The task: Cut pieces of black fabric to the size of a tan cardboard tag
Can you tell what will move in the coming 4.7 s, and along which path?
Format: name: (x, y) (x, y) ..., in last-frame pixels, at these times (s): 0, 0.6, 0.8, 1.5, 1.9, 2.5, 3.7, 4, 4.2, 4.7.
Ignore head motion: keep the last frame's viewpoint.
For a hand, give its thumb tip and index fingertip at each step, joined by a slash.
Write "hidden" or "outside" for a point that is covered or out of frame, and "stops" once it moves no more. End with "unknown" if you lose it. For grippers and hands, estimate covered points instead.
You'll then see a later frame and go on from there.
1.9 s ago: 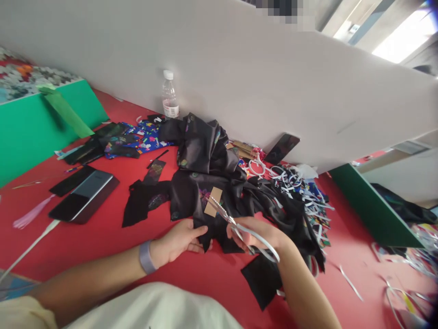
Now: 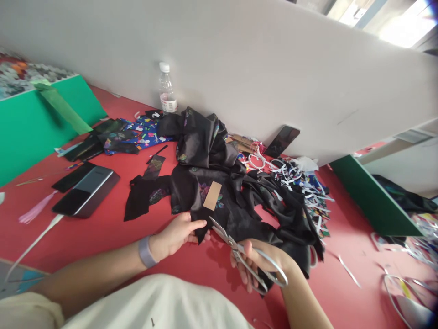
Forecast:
silver scissors: (243, 252) (233, 247) (232, 247) (229, 246) (231, 249) (232, 251) (229, 249) (227, 247) stops
right hand: (246, 241)/(234, 268) (241, 234)/(224, 265) (241, 234)/(222, 261) (236, 239)/(219, 258) (243, 236)/(221, 263) (242, 237)/(224, 267) (236, 232)/(222, 263) (238, 232)/(219, 261) (238, 232)/(219, 263) (234, 232)/(220, 264)

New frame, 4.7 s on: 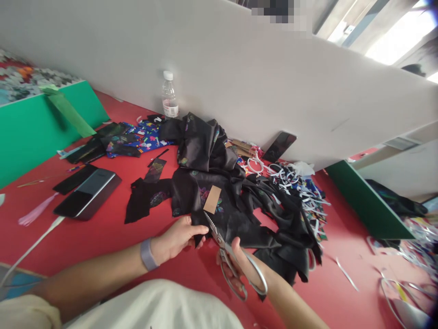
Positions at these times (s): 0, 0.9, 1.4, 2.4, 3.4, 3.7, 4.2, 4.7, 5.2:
silver scissors: (226, 249) (224, 241) (224, 240) (223, 236) (225, 238) (225, 237) (224, 236) (221, 232) (220, 229)
left hand: (208, 228)/(208, 231) (209, 229)/(206, 232) (209, 230)/(206, 231) (209, 216)/(210, 223) (207, 215)/(209, 221) (207, 215)/(208, 222) (206, 214)/(211, 218) stops
right hand: (235, 234)/(221, 266) (233, 224)/(217, 257) (231, 222)/(218, 257) (231, 223)/(219, 254) (234, 224)/(219, 254) (235, 226)/(219, 255) (230, 226)/(222, 254) (229, 222)/(218, 250) (225, 219)/(218, 245)

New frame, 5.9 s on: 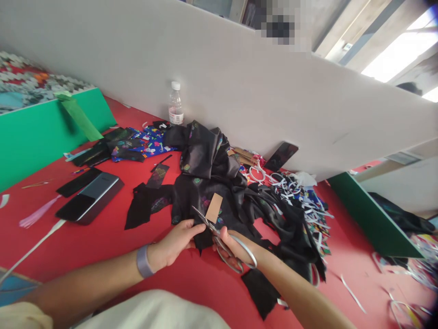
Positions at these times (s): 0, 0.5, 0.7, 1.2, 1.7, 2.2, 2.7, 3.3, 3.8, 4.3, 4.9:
silver scissors: (218, 235) (216, 231) (215, 231) (218, 234) (215, 233) (212, 232) (211, 229) (215, 236) (218, 234) (248, 284) (272, 210)
black fabric with floral print: (228, 213) (228, 212) (228, 212) (229, 211) (229, 212) (229, 212) (229, 211) (229, 212) (231, 212) (231, 215) (231, 223)
left hand: (207, 225)/(212, 227) (208, 226)/(212, 226) (208, 225)/(212, 225) (206, 224)/(210, 225) (207, 225)/(211, 228) (208, 227)/(211, 230) (207, 225)/(210, 228) (203, 214)/(200, 222) (198, 210)/(196, 209) (191, 204)/(190, 205) (194, 207)/(192, 208)
right hand: (223, 225)/(216, 252) (221, 221)/(221, 249) (219, 220)/(220, 247) (225, 216)/(212, 250) (220, 215)/(211, 247) (217, 211)/(209, 243) (215, 210)/(207, 241) (220, 216)/(204, 246) (219, 215)/(205, 244) (244, 295)/(231, 269) (267, 203)/(268, 201)

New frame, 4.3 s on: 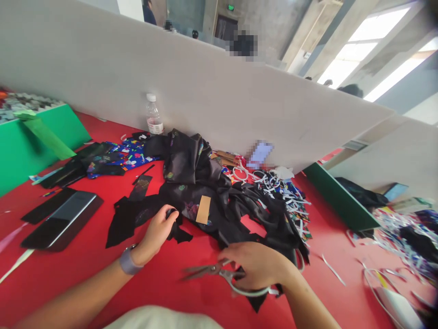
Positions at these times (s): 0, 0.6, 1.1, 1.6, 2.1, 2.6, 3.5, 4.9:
silver scissors: (227, 274) (252, 205) (252, 199) stops
black smartphone: (259, 155) (259, 155) (259, 155) (261, 159) (254, 172) (253, 175) (253, 175) hidden
right hand: (233, 291)/(219, 269) (251, 200)/(253, 197) (247, 162)/(264, 164) (249, 167)/(263, 169) (251, 173)/(257, 175) (257, 168)/(254, 163) (265, 175)/(260, 171) unknown

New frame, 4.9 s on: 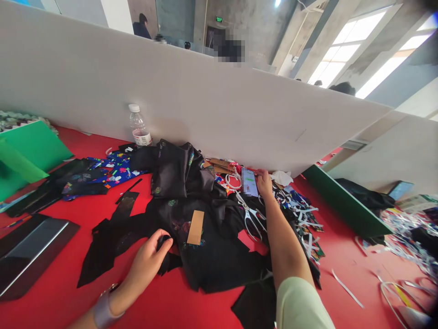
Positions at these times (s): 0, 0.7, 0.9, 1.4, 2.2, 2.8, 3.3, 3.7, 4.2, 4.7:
silver scissors: (249, 214) (249, 214) (249, 214) (247, 217) (253, 224) (251, 261) (177, 308) (174, 317) (188, 296) (194, 295)
left hand: (172, 237)/(169, 240) (172, 238)/(169, 240) (172, 238)/(169, 241) (171, 240)/(170, 241) (169, 239)/(170, 242) (169, 240)/(169, 241) (167, 237)/(167, 237) stops

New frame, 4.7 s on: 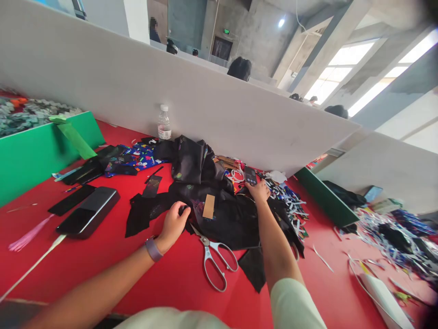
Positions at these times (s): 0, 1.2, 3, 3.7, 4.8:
silver scissors: (211, 250) (211, 250) hidden (204, 240) (199, 236)
left hand: (188, 208)/(188, 209) (189, 208)/(189, 210) (182, 217)/(183, 219) (182, 219)/(185, 220) (185, 220)/(189, 220)

